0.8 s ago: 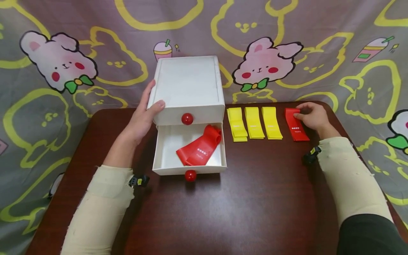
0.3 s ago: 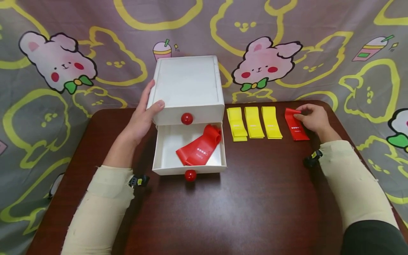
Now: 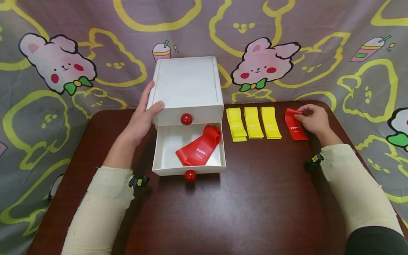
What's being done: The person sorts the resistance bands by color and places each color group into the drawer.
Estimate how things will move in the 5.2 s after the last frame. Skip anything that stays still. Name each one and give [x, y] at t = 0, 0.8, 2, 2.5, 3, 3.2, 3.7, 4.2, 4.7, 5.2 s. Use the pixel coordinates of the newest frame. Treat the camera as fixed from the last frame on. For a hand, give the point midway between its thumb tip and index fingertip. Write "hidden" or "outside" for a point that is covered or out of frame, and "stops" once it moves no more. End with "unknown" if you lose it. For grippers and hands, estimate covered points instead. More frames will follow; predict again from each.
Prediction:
red resistance band: [295, 125] [296, 126] [295, 128] [271, 121] [234, 122] [211, 130] [171, 149] [177, 148] [183, 150] [190, 149]
right hand: [298, 113] [307, 116] [315, 122] [291, 114] [252, 114] [228, 121] [180, 142] [185, 140] [195, 139] [211, 138]

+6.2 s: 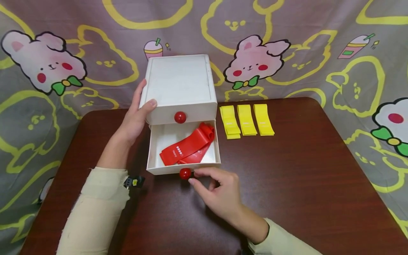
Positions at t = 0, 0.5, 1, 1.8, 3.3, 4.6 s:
white drawer with red knob: [184, 151] [184, 151] [183, 150] [182, 141] [182, 130] [183, 130]
right hand: [193, 178] [188, 179] [187, 176] [186, 156] [184, 134] [185, 144]

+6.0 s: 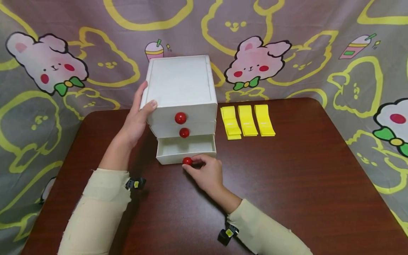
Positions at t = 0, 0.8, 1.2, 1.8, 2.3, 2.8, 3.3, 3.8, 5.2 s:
white drawer with red knob: [186, 150] [187, 159] stops
right hand: [186, 163] [188, 179] [187, 183] [190, 188] [195, 190] [212, 176] [230, 148] [237, 117] [230, 103]

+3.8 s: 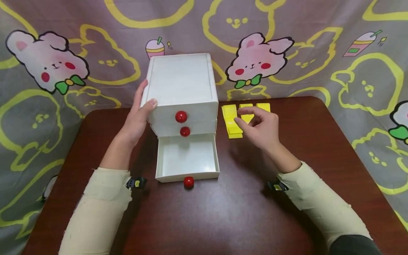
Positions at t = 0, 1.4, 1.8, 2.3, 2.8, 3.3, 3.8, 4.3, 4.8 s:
right hand: [238, 116] [231, 101] [230, 105] [231, 106] [229, 109] [232, 109] [237, 110] [244, 108] [254, 109]

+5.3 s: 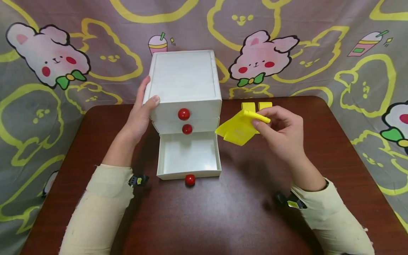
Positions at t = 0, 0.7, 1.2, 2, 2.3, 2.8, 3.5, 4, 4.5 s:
yellow resistance band: [240, 127] [201, 145] [179, 160] [192, 158] [194, 157] [198, 154] stops
right hand: [256, 118] [207, 140] [185, 152] [200, 145] [203, 144] [208, 139] [222, 134] [241, 112] [249, 102]

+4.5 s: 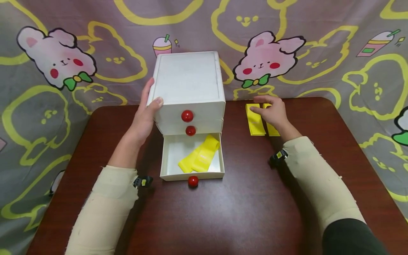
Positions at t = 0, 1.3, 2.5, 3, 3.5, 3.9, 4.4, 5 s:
yellow resistance band: [256, 120] [256, 121] [257, 122] [259, 124] [248, 127] [226, 137] [190, 156] [189, 160]
right hand: [253, 103] [256, 107] [265, 112] [271, 113] [263, 115] [240, 125] [197, 146] [194, 147]

